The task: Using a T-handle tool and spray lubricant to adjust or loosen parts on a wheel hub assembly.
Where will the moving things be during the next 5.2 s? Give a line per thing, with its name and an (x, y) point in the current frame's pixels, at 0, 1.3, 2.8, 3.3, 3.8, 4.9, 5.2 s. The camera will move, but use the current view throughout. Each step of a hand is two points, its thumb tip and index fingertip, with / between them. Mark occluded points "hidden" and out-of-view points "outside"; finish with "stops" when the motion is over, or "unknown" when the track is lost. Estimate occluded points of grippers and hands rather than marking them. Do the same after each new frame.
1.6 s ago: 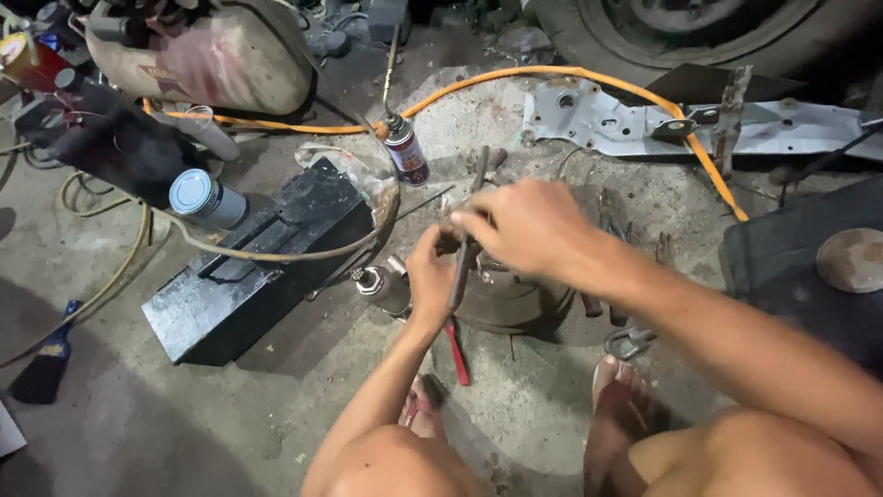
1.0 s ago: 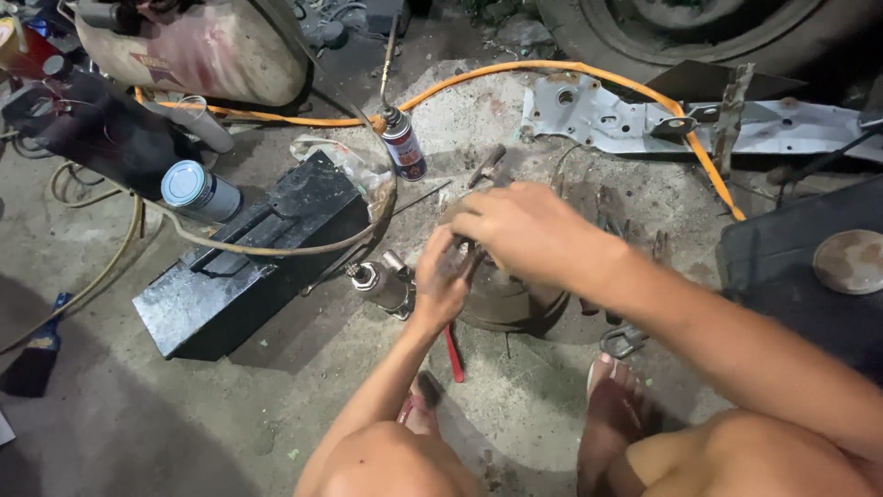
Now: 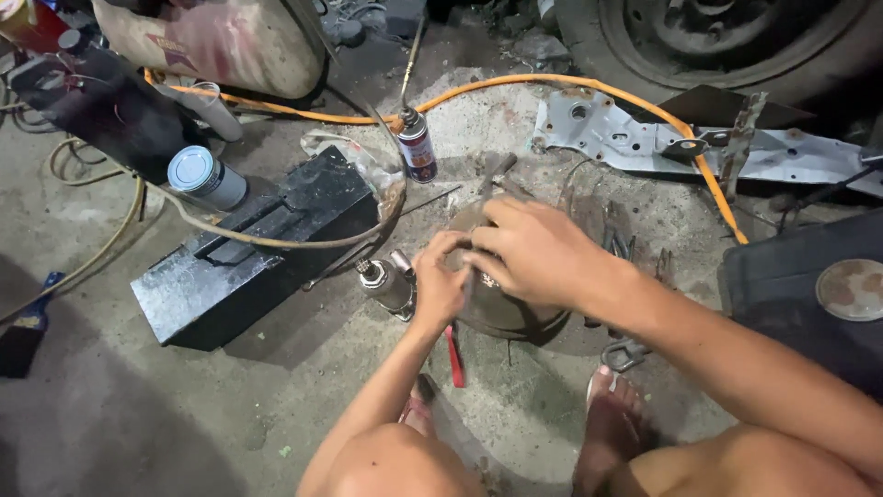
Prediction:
metal T-handle wrench: (469, 242) (473, 226) (487, 219) (497, 218) (482, 209) (530, 258) (538, 256)
left hand: (479, 256)/(477, 242) (488, 242)/(475, 233) (494, 248)/(498, 238) (496, 245)/(490, 245) (494, 247)/(487, 246) (513, 269)/(510, 261) (519, 274)/(525, 267)
right hand: (476, 259)/(479, 248) (516, 240)/(474, 192) (501, 251)/(460, 231) (514, 232)/(469, 207) (506, 226)/(463, 195) (536, 238)/(512, 212) (534, 265)/(557, 264)

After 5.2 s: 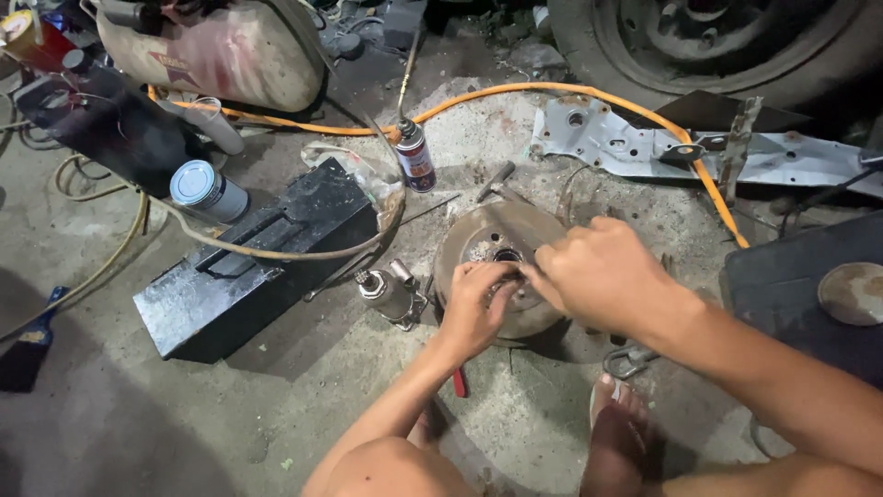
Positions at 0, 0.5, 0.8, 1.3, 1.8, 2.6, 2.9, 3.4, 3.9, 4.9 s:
metal T-handle wrench: (535, 265) (530, 274) (540, 276) (552, 277) (545, 269) (537, 262) (524, 257) (525, 260) (530, 232) (434, 267)
rusty locking pliers: (668, 265) (668, 265) (668, 265) (668, 265) (668, 265) (668, 265) (668, 265) (668, 265) (667, 281) (667, 293)
left hand: (517, 283)/(523, 276) (512, 285)/(526, 280) (521, 293)/(520, 277) (522, 286)/(540, 268) (525, 285)/(524, 262) (521, 278)/(525, 260) (514, 275)/(524, 266) (505, 274)/(517, 252) (511, 260)/(516, 234) (460, 267)/(466, 255)
right hand: (532, 274)/(555, 273) (529, 311)/(529, 271) (517, 272)/(528, 255) (544, 243)/(563, 254) (543, 271)/(572, 262) (532, 250)/(574, 288) (559, 295)/(521, 258) (577, 272)/(501, 245) (531, 234)/(511, 233) (649, 288)/(681, 283)

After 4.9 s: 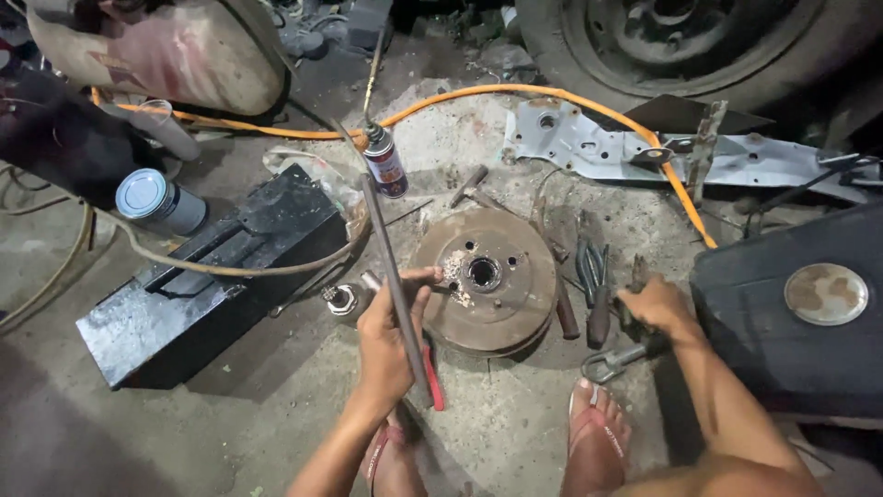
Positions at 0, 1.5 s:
rusty locking pliers: (639, 293) (543, 307)
right hand: (621, 289)/(652, 282) (565, 321)/(563, 288)

